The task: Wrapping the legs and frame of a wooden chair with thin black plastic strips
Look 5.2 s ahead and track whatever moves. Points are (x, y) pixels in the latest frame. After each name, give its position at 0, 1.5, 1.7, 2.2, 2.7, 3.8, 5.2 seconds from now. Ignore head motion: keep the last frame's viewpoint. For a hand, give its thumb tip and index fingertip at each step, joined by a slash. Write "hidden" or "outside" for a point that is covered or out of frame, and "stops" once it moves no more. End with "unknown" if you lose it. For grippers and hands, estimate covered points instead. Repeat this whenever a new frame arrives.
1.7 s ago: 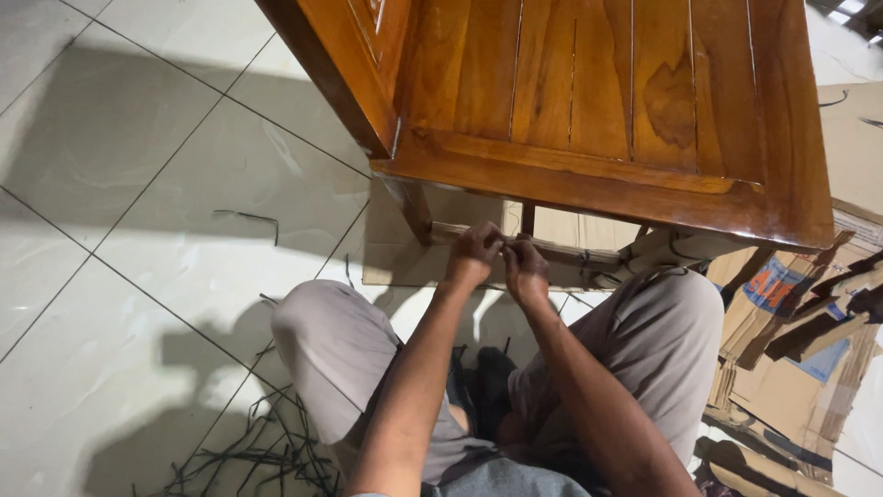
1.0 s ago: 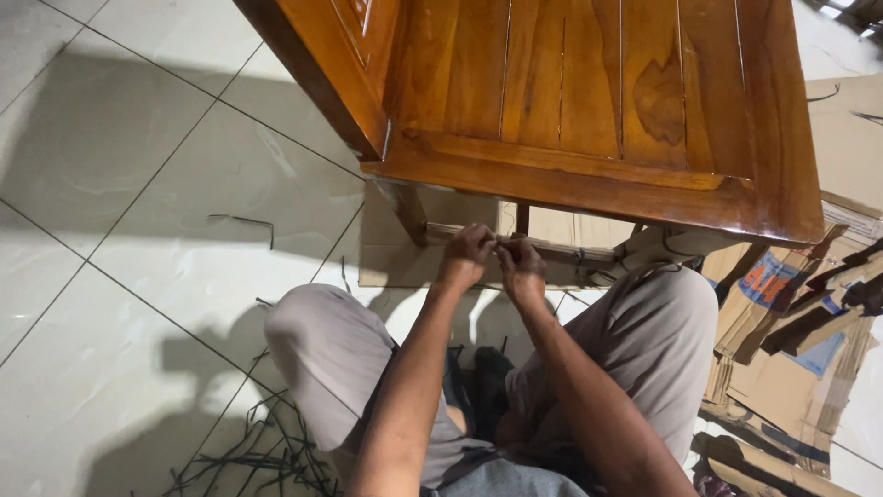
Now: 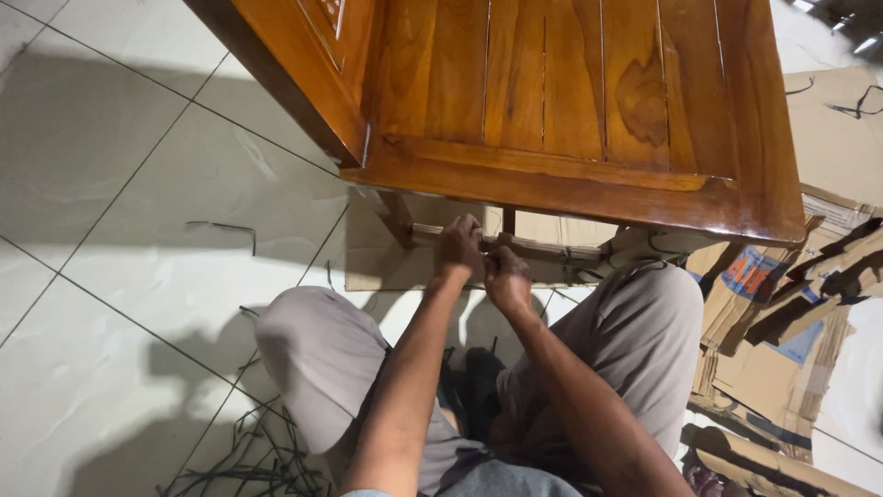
left hand: (479, 231)/(476, 234) (480, 246)/(478, 244) (483, 250)/(481, 246) (482, 240)/(478, 239) stops
right hand: (486, 262)/(487, 258) (491, 251)/(490, 249) (485, 247)/(484, 245) stops

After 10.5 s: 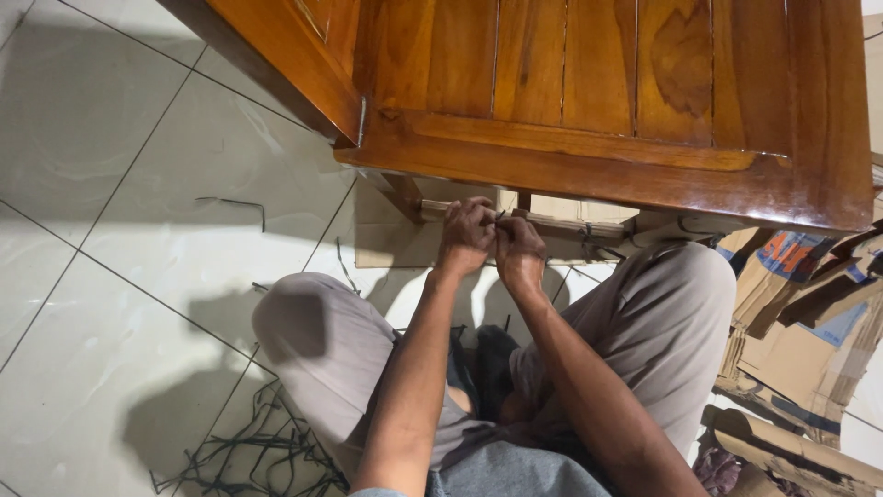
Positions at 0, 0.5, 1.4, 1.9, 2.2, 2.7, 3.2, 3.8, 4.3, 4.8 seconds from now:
left hand: (493, 230)/(491, 223) (493, 229)/(492, 222) (496, 225)/(492, 220) (496, 218)/(493, 219) (492, 218)/(491, 218) (493, 220)/(491, 219) (485, 237)/(502, 218) (545, 252)/(554, 236) (550, 294)/(553, 296) (477, 281)/(482, 279)
right hand: (496, 228)/(496, 225) (501, 228)/(501, 224) (505, 231)/(511, 220) (501, 231)/(502, 222) (500, 232)/(504, 221) (510, 243)/(517, 233) (512, 261)/(515, 254) (549, 286)/(549, 282) (561, 298)/(560, 294) (504, 289)/(501, 286)

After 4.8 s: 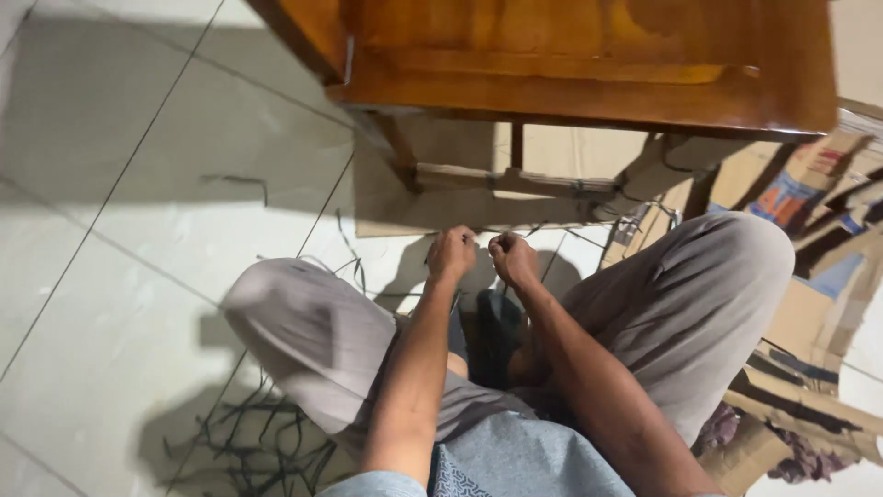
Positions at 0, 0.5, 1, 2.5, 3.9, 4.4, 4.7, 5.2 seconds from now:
long thin black plastic strip: (483, 229) (483, 229) (425, 247) (428, 245) (442, 245) (445, 244) (442, 243) (434, 248)
left hand: (467, 241)/(472, 240) (423, 277)/(423, 266) (422, 284)/(425, 265) (416, 241)/(418, 238) (448, 243)/(448, 240) (448, 242)/(449, 240) (448, 241)/(449, 240) (436, 235)/(440, 234)
right hand: (494, 248)/(491, 246) (438, 296)/(438, 290) (436, 295)/(436, 290) (467, 254)/(469, 258) (454, 251)/(457, 254) (459, 244)/(460, 254) (450, 251)/(455, 254) (443, 258)/(449, 266)

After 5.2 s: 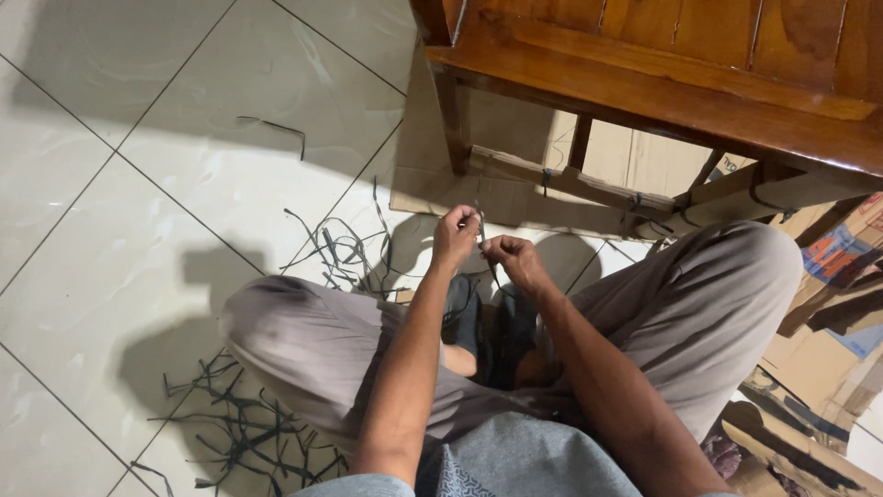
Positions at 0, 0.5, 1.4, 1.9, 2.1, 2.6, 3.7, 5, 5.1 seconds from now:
left hand: (476, 219)/(480, 218) (488, 224)/(485, 226) (481, 213)/(479, 211) (490, 225)/(489, 219) (488, 222)/(484, 219) (484, 222)/(485, 215) (489, 229)/(485, 225) stops
right hand: (481, 244)/(485, 253) (496, 236)/(495, 247) (494, 239)/(497, 239) (500, 230)/(499, 239) (503, 228)/(501, 242) (492, 244)/(497, 240) (489, 252)/(491, 252) (490, 244)/(493, 242) (491, 243)/(495, 243)

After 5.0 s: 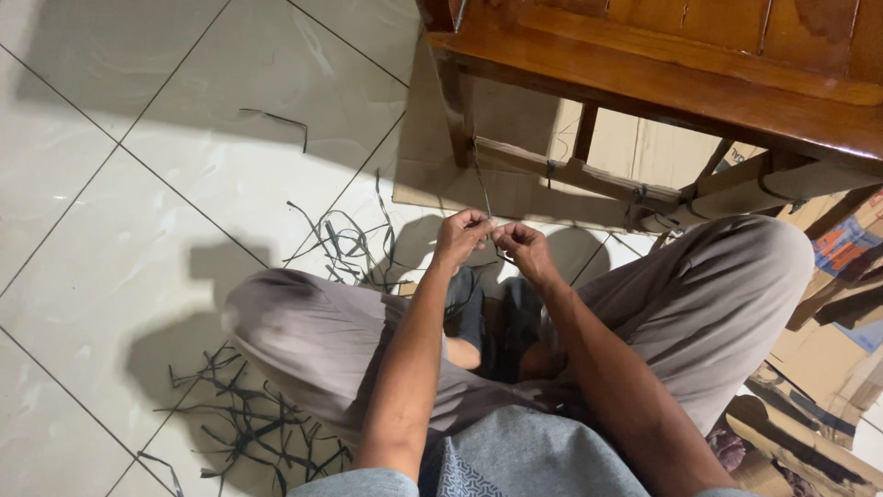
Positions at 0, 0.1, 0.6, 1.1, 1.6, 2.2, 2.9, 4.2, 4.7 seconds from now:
right hand: (492, 238)/(495, 236) (493, 236)/(497, 236) (492, 238)/(494, 239) (500, 232)/(498, 236) (499, 231)/(499, 235) (501, 229)/(501, 230) stops

